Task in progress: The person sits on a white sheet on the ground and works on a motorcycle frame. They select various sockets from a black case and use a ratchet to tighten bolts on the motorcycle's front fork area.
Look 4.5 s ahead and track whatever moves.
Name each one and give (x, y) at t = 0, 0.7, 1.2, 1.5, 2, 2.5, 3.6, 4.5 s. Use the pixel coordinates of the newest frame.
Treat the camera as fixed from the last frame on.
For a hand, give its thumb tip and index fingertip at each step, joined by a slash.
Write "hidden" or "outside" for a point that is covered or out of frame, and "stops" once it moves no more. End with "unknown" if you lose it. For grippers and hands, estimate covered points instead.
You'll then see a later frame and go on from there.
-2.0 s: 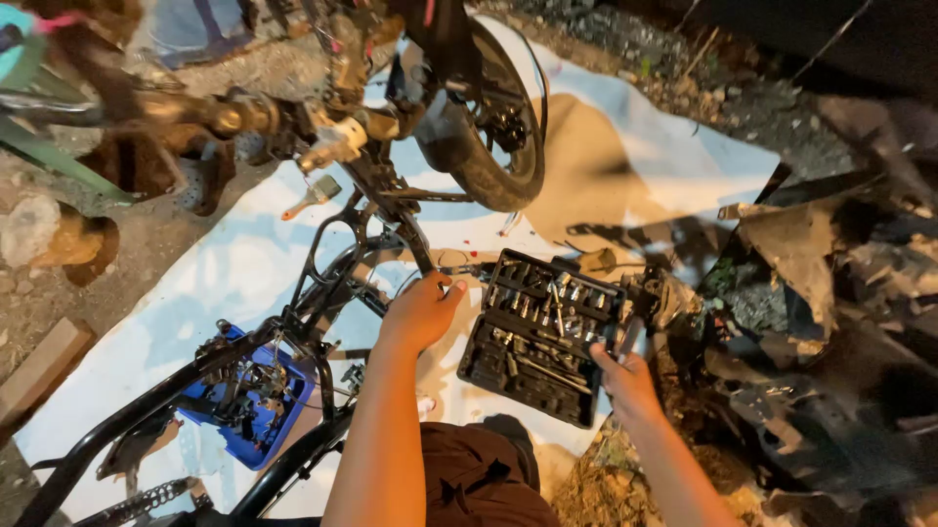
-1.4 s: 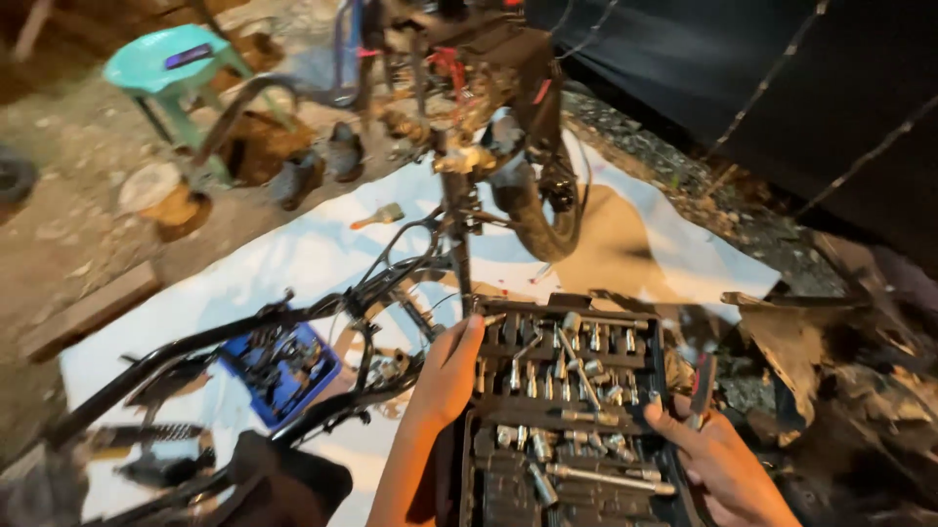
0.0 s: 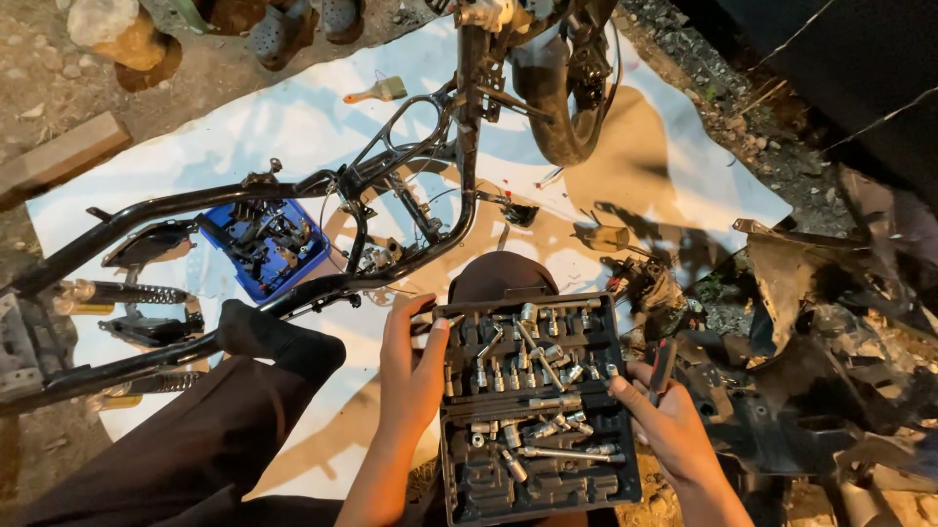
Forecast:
ratchet with red and black handle: (663, 367) (664, 370) (666, 369) (667, 368) (714, 370) (603, 349) (543, 328) (629, 172)
small chrome socket: hidden hidden hidden (494, 322) (494, 316) (490, 316) (481, 309) (555, 198)
left hand: (443, 321)/(436, 301) (486, 328)/(490, 319) (492, 334)/(488, 321) (484, 320)/(485, 315) (485, 322)/(479, 304) (476, 327)/(464, 300) (477, 313)/(464, 291) (464, 308)/(462, 290)
right hand: (617, 381)/(618, 371) (620, 377)/(618, 371) (623, 379)/(617, 372) (624, 377)/(624, 373) (650, 363)/(649, 345) (573, 345)/(571, 329) (501, 336)/(497, 303) (565, 192)/(560, 195)

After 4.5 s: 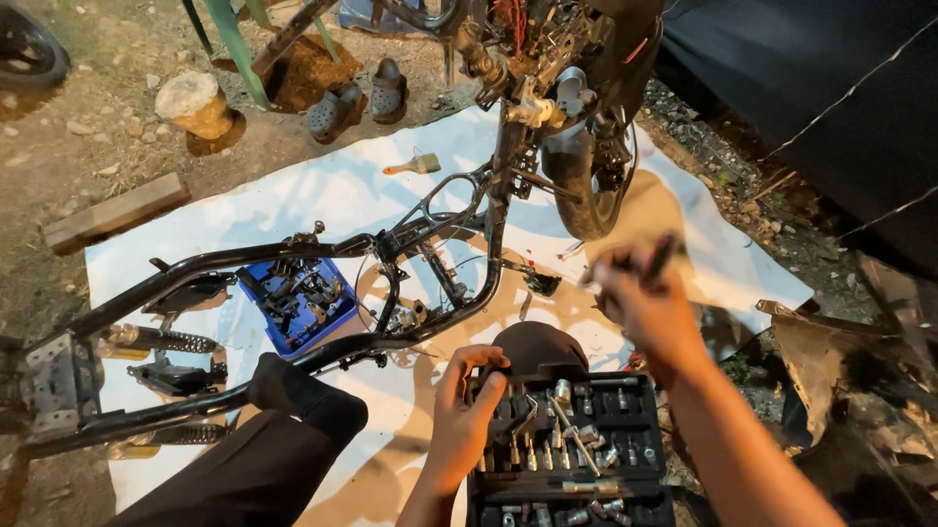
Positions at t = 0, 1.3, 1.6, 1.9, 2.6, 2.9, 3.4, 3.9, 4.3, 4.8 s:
black socket set case: (569, 468) (558, 415) (558, 413) (563, 424) (576, 483) (587, 482) (591, 490) stops
ratchet with red and black handle: (658, 261) (583, 75) (581, 76) (595, 96) (623, 398) (606, 425) (599, 427) (688, 424) (635, 444) (680, 411)
small chrome socket: (589, 278) hidden hidden (544, 126) hidden hidden hidden hidden hidden hidden
left hand: (501, 376)/(499, 358) (478, 382)/(484, 369) (478, 381)/(484, 368) (482, 365)/(485, 359) (497, 368)/(502, 361) (496, 366)/(501, 363) (492, 371)/(486, 358) (496, 382)/(490, 372) (494, 371)/(493, 365) (492, 390)/(511, 374)
right hand: (599, 274)/(594, 276) (541, 87)/(546, 86) (541, 86)/(547, 87) (559, 115)/(568, 119) (589, 427)/(586, 403) (587, 449)/(592, 417) (577, 450)/(581, 411) (657, 436)/(654, 410) (622, 447)/(624, 416) (641, 430)/(646, 409)

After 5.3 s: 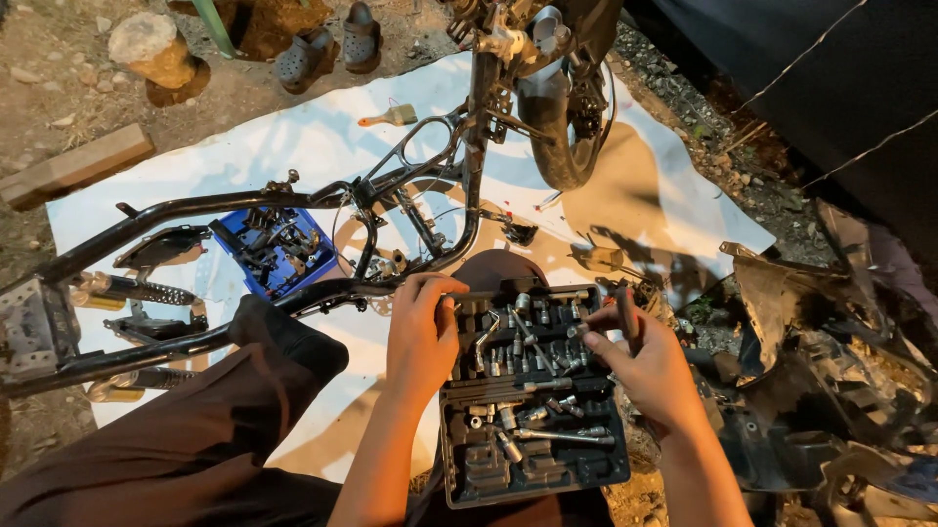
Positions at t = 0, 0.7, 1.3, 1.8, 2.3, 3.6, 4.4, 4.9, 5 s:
ratchet with red and black handle: (627, 315) (647, 344) (632, 349) (642, 336) (649, 323) (593, 357) (590, 345) (593, 345) (578, 351)
short chrome socket: (583, 329) (603, 356) (606, 364) (611, 356) (615, 351) hidden hidden hidden hidden
right hand: (588, 339)/(591, 325) (623, 356)/(637, 351) (613, 375)/(616, 357) (622, 363)/(610, 349) (629, 351)/(614, 342) (585, 386)/(587, 353) (571, 358)/(580, 329) (573, 347)/(587, 330) (559, 359)/(565, 335)

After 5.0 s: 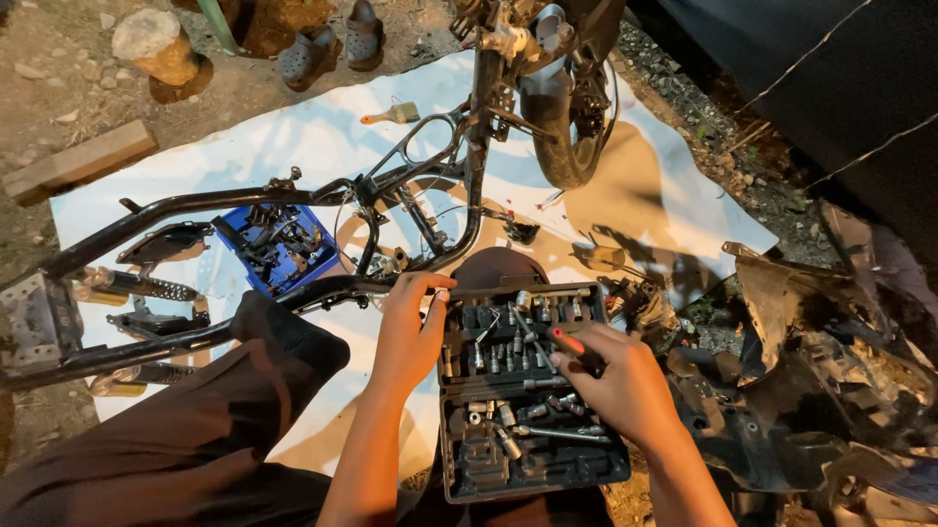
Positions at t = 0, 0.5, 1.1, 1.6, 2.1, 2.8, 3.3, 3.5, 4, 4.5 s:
ratchet with red and black handle: (576, 348) (568, 338) (584, 335) (590, 328) (591, 336) (595, 341) (643, 311) (641, 312) (633, 313) (660, 364)
thin chrome extension bar: (533, 340) (535, 335) (539, 331) (548, 329) (547, 344) (552, 356) (564, 334) stops
left hand: (443, 291)/(449, 286) (443, 292)/(449, 286) (445, 299)/(451, 289) (445, 300)/(458, 291) (540, 366)/(535, 325) (460, 301)/(461, 288) (458, 295)/(462, 281) (455, 290)/(463, 278) (448, 285)/(458, 281) (461, 291)/(448, 281)
right hand: (557, 356)/(564, 333) (547, 353)/(559, 348) (563, 353)/(567, 346) (572, 341)/(568, 340) (573, 349)/(560, 342) (579, 364)/(581, 341) (616, 321)/(623, 316) (618, 323)/(620, 319) (607, 327)/(610, 319) (618, 367)/(620, 357)

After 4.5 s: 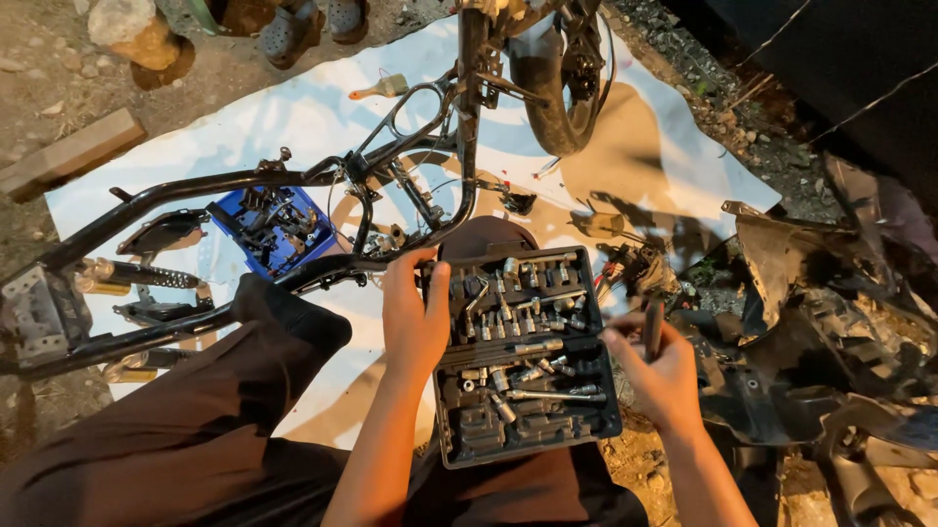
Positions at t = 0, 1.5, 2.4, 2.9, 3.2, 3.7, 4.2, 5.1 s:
ratchet with red and black handle: (652, 329) (596, 376) (593, 384) (585, 387) (588, 394) (611, 372) (574, 373) (581, 382)
stubby silver socket: hidden hidden (546, 403) (540, 406) (544, 412) (583, 374) hidden hidden
left hand: (443, 265)/(431, 256) (474, 419)/(469, 405) (538, 417)/(525, 402) (530, 420)/(519, 408) (533, 427)/(521, 413) (483, 387)/(479, 380) (470, 384)/(467, 377) (469, 405)/(464, 385)
right hand: (610, 335)/(612, 325) (572, 383)/(582, 370) (555, 403)/(555, 394) (551, 413)/(550, 400) (556, 415)/(555, 404) (588, 382)/(597, 363) (555, 385)/(574, 368) (561, 392)/(574, 377)

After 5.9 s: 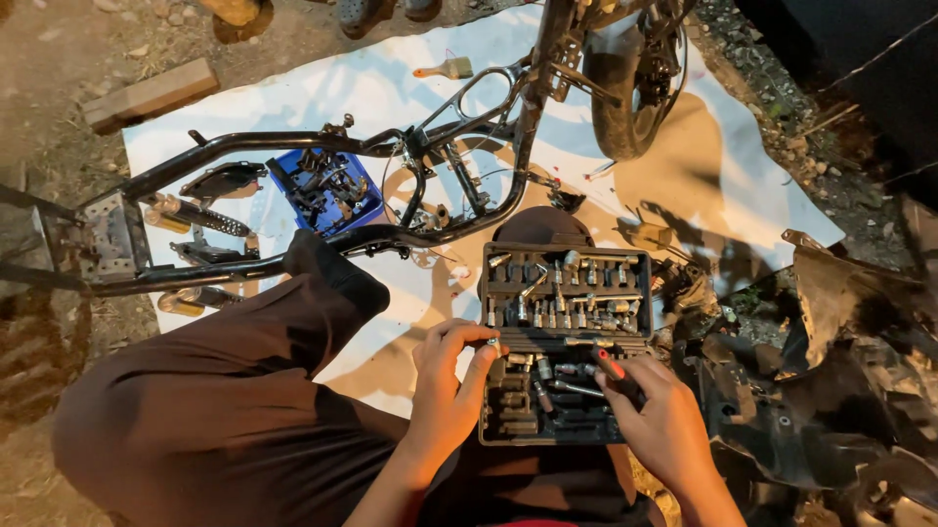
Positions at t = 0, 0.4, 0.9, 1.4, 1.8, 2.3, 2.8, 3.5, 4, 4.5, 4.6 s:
ratchet with red and black handle: (617, 373) (587, 385) (590, 368) (598, 325) (552, 387) (524, 389) (508, 376) (535, 362) (526, 360) (533, 346) (531, 346)
left hand: (491, 352)/(490, 337) (526, 384)/(508, 355) (515, 385)/(511, 367) (505, 376)/(504, 364) (498, 383)/(504, 360) (484, 366)/(480, 341) (479, 364)/(476, 340) (489, 358)/(476, 336) stops
right hand: (602, 382)/(607, 370) (574, 386)/(582, 362) (574, 383)/(582, 354) (608, 344)/(596, 307) (580, 401)/(554, 359) (551, 407)/(521, 363) (536, 402)/(523, 360) (526, 376)/(533, 361) (524, 377)/(528, 357) (511, 369)/(533, 356) (512, 367)/(533, 358)

